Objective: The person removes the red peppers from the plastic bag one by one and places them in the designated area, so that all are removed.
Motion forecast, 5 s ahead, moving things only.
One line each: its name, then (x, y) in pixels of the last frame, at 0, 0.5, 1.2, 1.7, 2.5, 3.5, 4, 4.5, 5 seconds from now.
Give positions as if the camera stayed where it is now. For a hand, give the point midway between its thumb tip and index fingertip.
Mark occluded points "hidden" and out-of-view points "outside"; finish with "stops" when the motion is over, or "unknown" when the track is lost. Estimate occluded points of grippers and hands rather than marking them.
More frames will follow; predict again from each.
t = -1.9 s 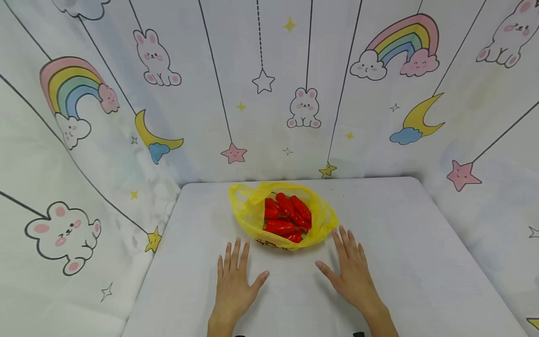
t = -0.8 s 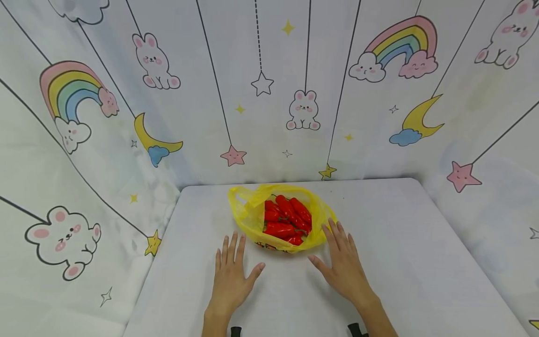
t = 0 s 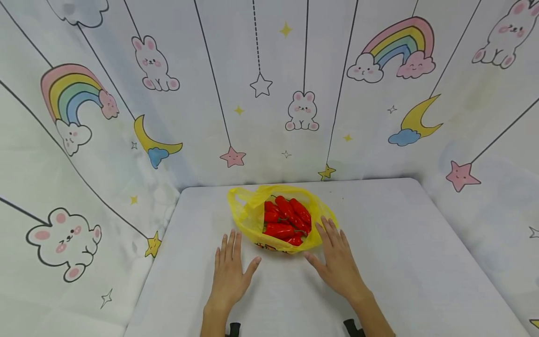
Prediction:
left hand: (250, 247) (246, 242) (243, 239) (242, 235) (240, 227) (242, 221) stops
right hand: (312, 240) (307, 237) (305, 235) (303, 234) (301, 232) (294, 230) (292, 231) (288, 232) (288, 233)

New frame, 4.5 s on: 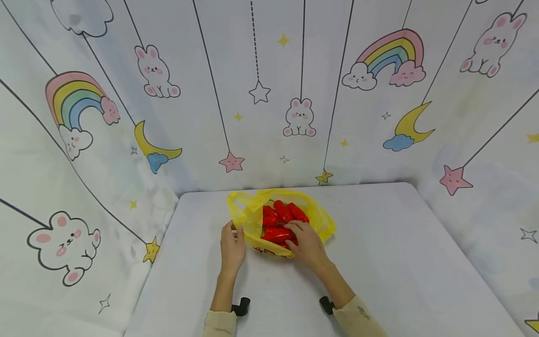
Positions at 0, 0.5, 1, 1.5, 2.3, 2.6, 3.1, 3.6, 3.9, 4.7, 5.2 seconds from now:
long red pepper: (280, 234) (279, 235) (279, 234) (279, 234) (281, 229) (284, 224) (295, 216) (309, 209) (319, 204) (345, 199) (352, 197)
right hand: (286, 236) (286, 237) (287, 239) (287, 237) (293, 231) (297, 228) (307, 222) (320, 217) (330, 213) (355, 209) (362, 208)

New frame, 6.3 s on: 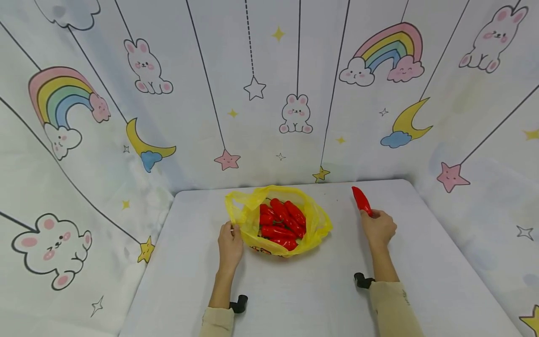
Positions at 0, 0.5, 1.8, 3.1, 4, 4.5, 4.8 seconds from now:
right hand: (371, 211) (376, 214) (386, 213) (372, 186) (338, 188) (318, 194) (309, 195)

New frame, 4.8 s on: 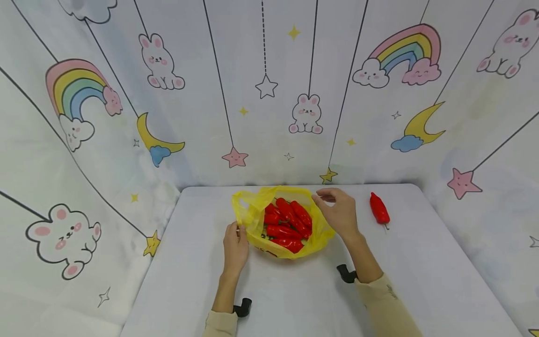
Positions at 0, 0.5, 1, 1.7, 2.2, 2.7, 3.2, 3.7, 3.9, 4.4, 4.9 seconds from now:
red pepper with thin stem: (287, 212) (287, 212) (287, 212) (286, 210) (286, 210) (286, 210) (287, 208) (290, 208) (291, 208) (296, 208) (301, 208)
right hand: (318, 196) (303, 203) (294, 211) (287, 211) (286, 212) (287, 211) (288, 210) (291, 210) (293, 210) (299, 212) (305, 212)

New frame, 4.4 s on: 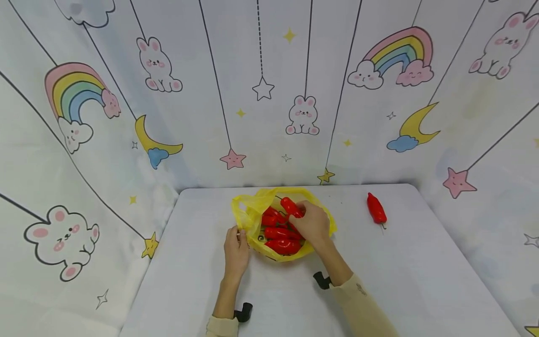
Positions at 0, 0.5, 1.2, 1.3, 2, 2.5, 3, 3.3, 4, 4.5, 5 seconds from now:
red pepper with thin stem: (293, 209) (298, 209) (310, 202) (311, 202) (334, 195) (347, 195) (354, 197) (359, 199) (366, 205) stops
right hand: (296, 212) (302, 212) (316, 207) (317, 206) (339, 198) (351, 197) (360, 199) (365, 201) (372, 207) stops

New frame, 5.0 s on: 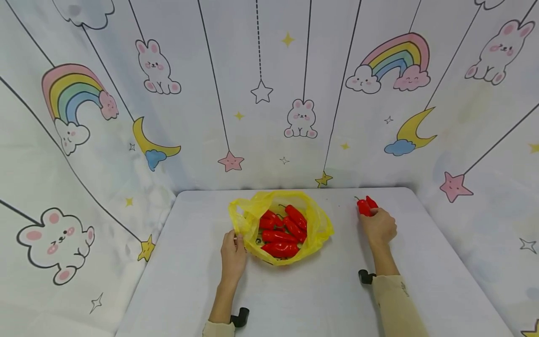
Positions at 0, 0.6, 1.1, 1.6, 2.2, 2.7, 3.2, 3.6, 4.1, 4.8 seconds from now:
right hand: (371, 213) (369, 214) (369, 219) (368, 215) (369, 202) (354, 197) (327, 204) (310, 212) (291, 227) (283, 244)

